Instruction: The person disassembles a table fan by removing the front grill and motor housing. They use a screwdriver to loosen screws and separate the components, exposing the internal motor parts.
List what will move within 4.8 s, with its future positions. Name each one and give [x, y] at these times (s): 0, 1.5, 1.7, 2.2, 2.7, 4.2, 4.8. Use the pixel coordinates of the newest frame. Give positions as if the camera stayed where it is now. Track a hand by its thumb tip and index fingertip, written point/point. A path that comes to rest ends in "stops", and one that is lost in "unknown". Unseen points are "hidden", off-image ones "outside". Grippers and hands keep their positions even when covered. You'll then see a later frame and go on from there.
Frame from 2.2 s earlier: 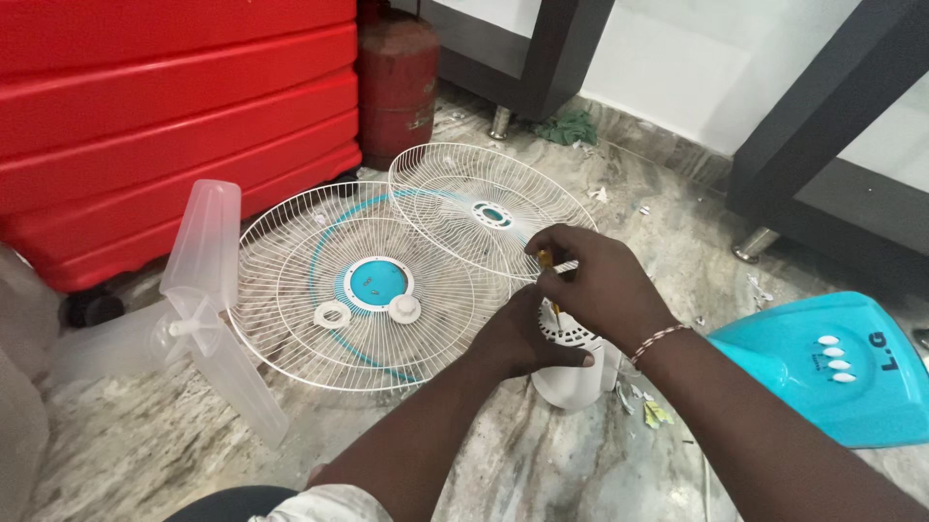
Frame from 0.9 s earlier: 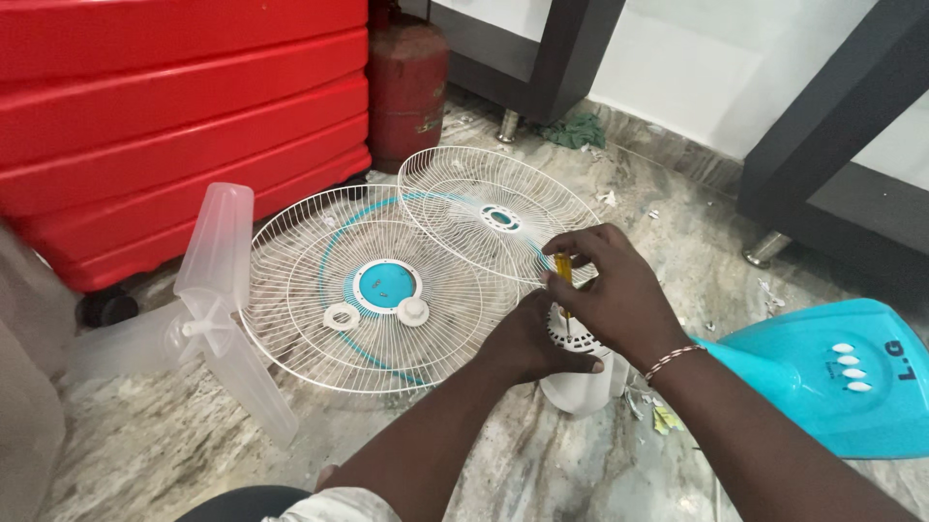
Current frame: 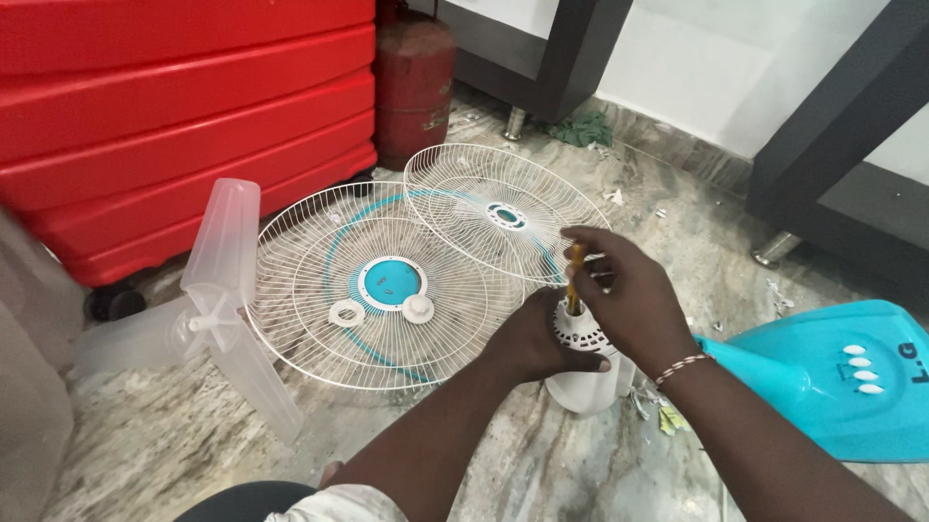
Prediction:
yellow-handled screwdriver: [573, 276] [619, 288] [619, 288] [619, 289] [617, 288] [625, 295] [586, 263]
white perforated motor cover: [584, 329] [582, 320] [583, 320] [582, 322] [565, 320] [581, 329] [584, 328]
small metal screw: hidden hidden hidden hidden [377, 259] [384, 285] [384, 285]
left hand: [606, 373]/[575, 303] [565, 336]/[554, 317] [558, 335]/[547, 325] [559, 322]/[555, 307] [383, 260]/[369, 277] [613, 372]/[540, 289] [617, 372]/[545, 290]
right hand: [571, 274]/[566, 232] [595, 316]/[589, 297] [593, 316]/[589, 299] [593, 318]/[586, 299] [590, 319]/[584, 299] [622, 310]/[609, 272] [588, 242]/[588, 215]

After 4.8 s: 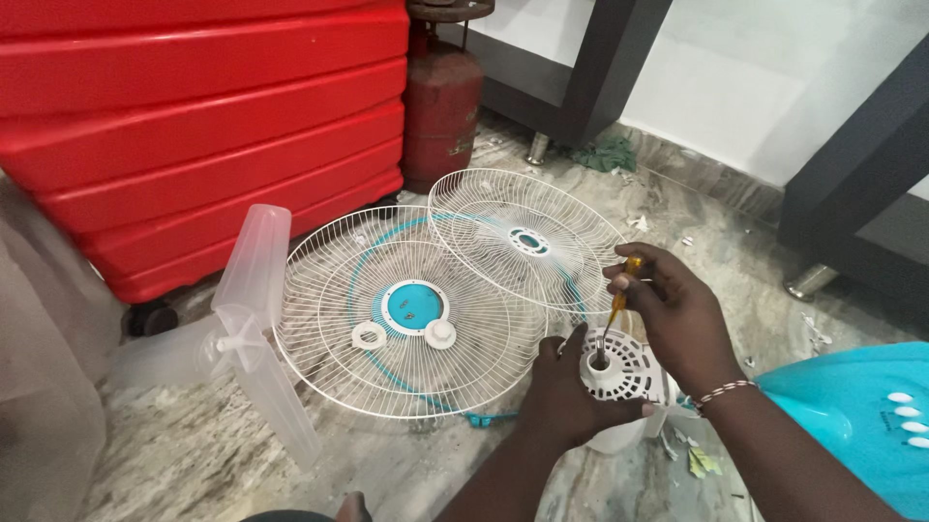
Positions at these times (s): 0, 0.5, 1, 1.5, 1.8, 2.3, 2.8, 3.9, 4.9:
yellow-handled screwdriver: [618, 302] [615, 308] [608, 313] [606, 313] [607, 315] [603, 315] [605, 314] [594, 304] [601, 302]
right hand: [621, 281]/[620, 253] [617, 289]/[614, 262] [612, 294]/[600, 267] [606, 297]/[597, 267] [604, 300]/[598, 270] [593, 298]/[591, 269] [600, 298]/[589, 264] [584, 301]/[568, 275] [590, 291]/[591, 261]

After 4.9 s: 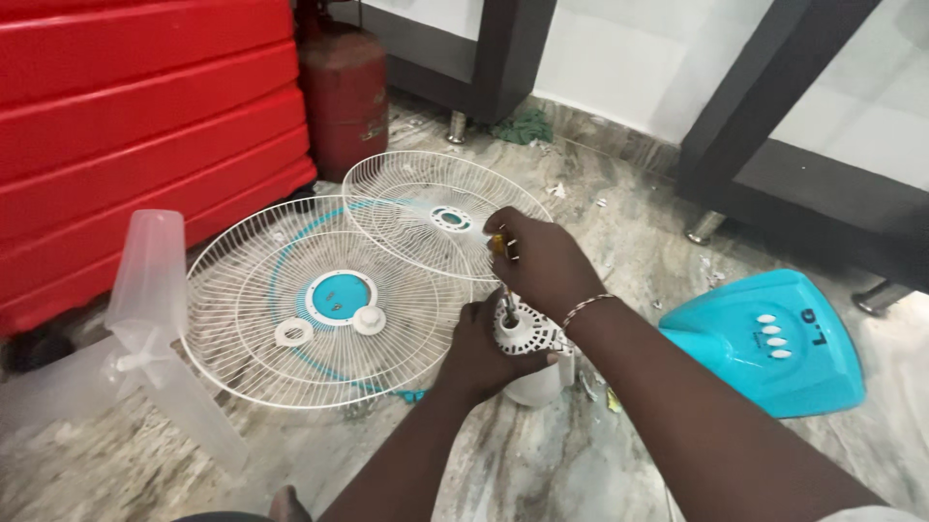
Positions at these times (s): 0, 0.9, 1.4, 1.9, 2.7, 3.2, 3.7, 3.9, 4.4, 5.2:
yellow-handled screwdriver: [502, 264] [500, 266] [501, 264] [507, 268] [497, 265] [503, 257] [542, 266] hidden hidden hidden
white perforated motor cover: [524, 331] [519, 331] [520, 330] [522, 331] [520, 330] [519, 328] [518, 329] [511, 325] [507, 339] [507, 333]
small metal screw: hidden hidden hidden hidden hidden hidden hidden hidden [495, 299] [373, 282]
left hand: [553, 363]/[501, 285] [550, 366]/[509, 290] [551, 362]/[508, 295] [546, 366]/[505, 289] [547, 363]/[505, 294] [546, 363]/[501, 287] [546, 364]/[509, 290] [525, 349]/[502, 294] [496, 313]/[501, 303] [393, 275]/[386, 271]
right hand: [491, 254]/[489, 226] [480, 271]/[482, 236] [493, 266]/[493, 236] [502, 264]/[495, 225] [476, 269]/[472, 248] [488, 261]/[480, 230] [524, 294]/[515, 275] [528, 303]/[514, 286] stops

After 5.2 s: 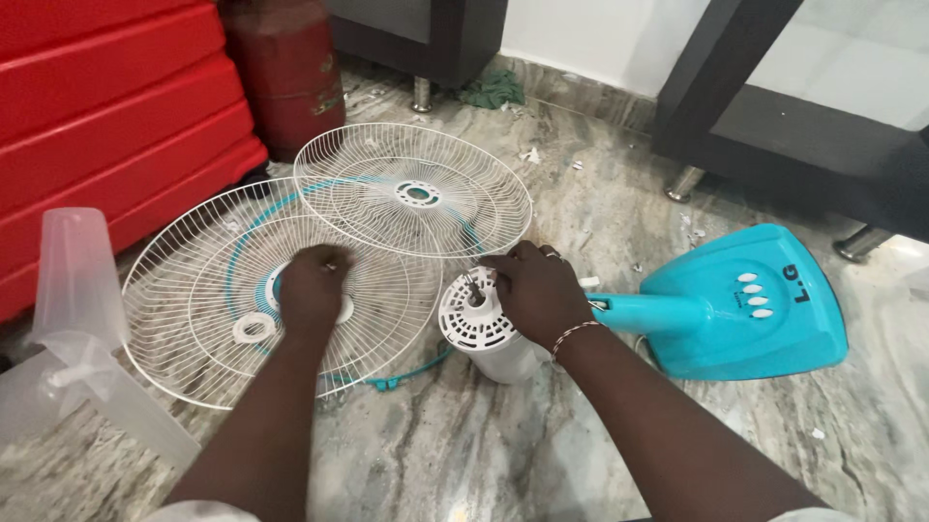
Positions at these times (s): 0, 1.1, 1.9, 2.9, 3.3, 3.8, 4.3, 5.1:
yellow-handled screwdriver: hidden hidden [483, 208] [448, 261] [447, 264] [433, 266] [446, 270] [445, 271]
left hand: [353, 258]/[346, 254] [418, 298]/[426, 275] [458, 315]/[455, 289] stops
right hand: [499, 277]/[484, 263] [497, 274]/[489, 243] [476, 199]/[476, 170] [436, 249]/[435, 217] [440, 255]/[435, 223] [413, 275]/[413, 240] [423, 251]/[422, 223] [425, 258]/[424, 228]

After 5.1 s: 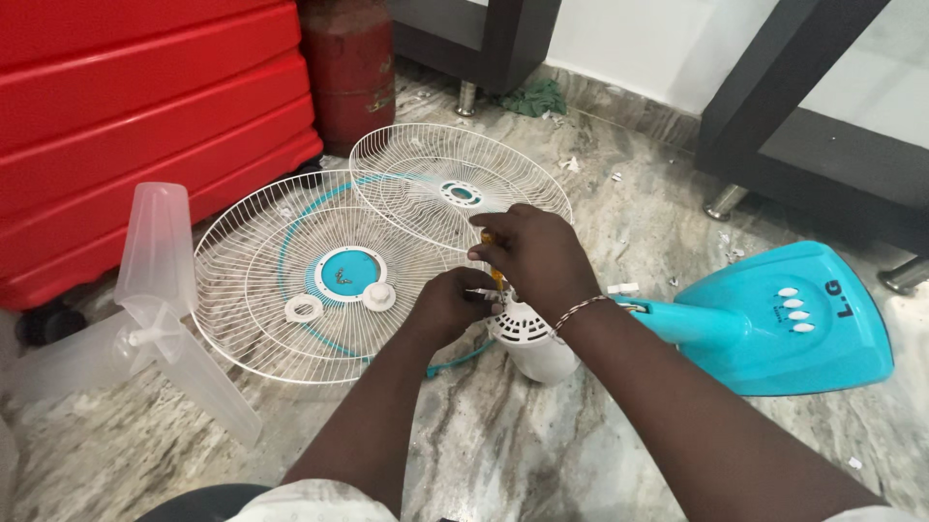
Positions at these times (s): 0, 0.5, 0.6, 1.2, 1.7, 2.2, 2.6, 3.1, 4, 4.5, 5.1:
yellow-handled screwdriver: [495, 268] [489, 258] [495, 264] [497, 263] [495, 264] [490, 258] [483, 260] [478, 253] [477, 254] [482, 250] [487, 260]
right hand: [477, 254]/[477, 226] [464, 268]/[461, 230] [480, 257]/[473, 228] [487, 258]/[477, 224] [475, 259]/[479, 234] [473, 259]/[464, 233] [463, 255]/[453, 233] [473, 263]/[467, 239] [477, 251]/[461, 221] [479, 260]/[471, 233] [465, 263]/[459, 230]

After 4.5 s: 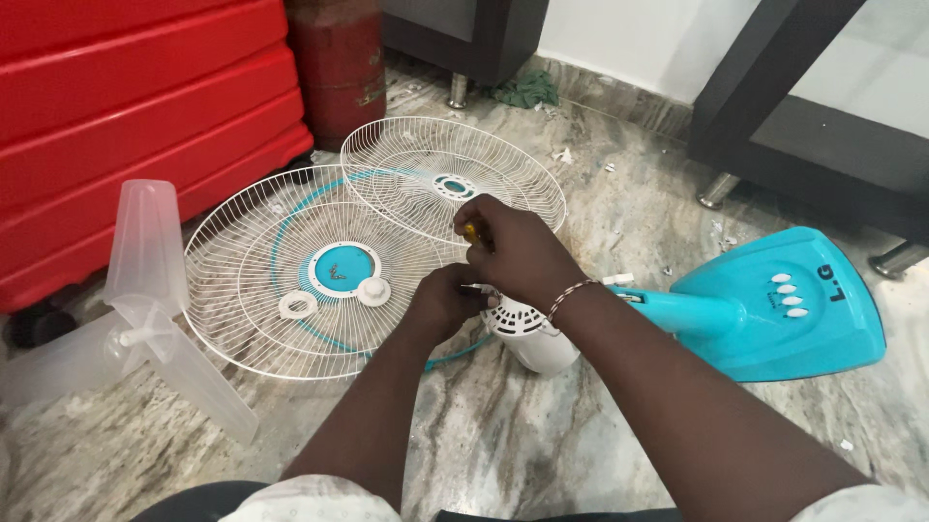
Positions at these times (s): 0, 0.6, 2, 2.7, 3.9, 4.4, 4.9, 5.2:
yellow-handled screwdriver: [475, 241] [480, 251] [548, 242] [531, 247] [635, 279] [599, 268] stops
white perforated motor cover: [518, 312] [516, 312] [515, 295] [515, 295] [524, 288] [521, 291] [509, 253] [456, 253]
left hand: [493, 304]/[485, 281] [491, 302]/[486, 280] [496, 300]/[493, 288] [392, 256]/[391, 252] [541, 337]/[495, 253] [535, 343]/[495, 251] [526, 300]/[481, 228] [478, 272]/[451, 252]
right hand: [472, 251]/[464, 224] [458, 254]/[451, 221] [558, 218]/[579, 196] [535, 240]/[551, 209] [654, 255]/[661, 238] [566, 330]/[571, 282] [558, 348]/[573, 292] [557, 352]/[571, 297]

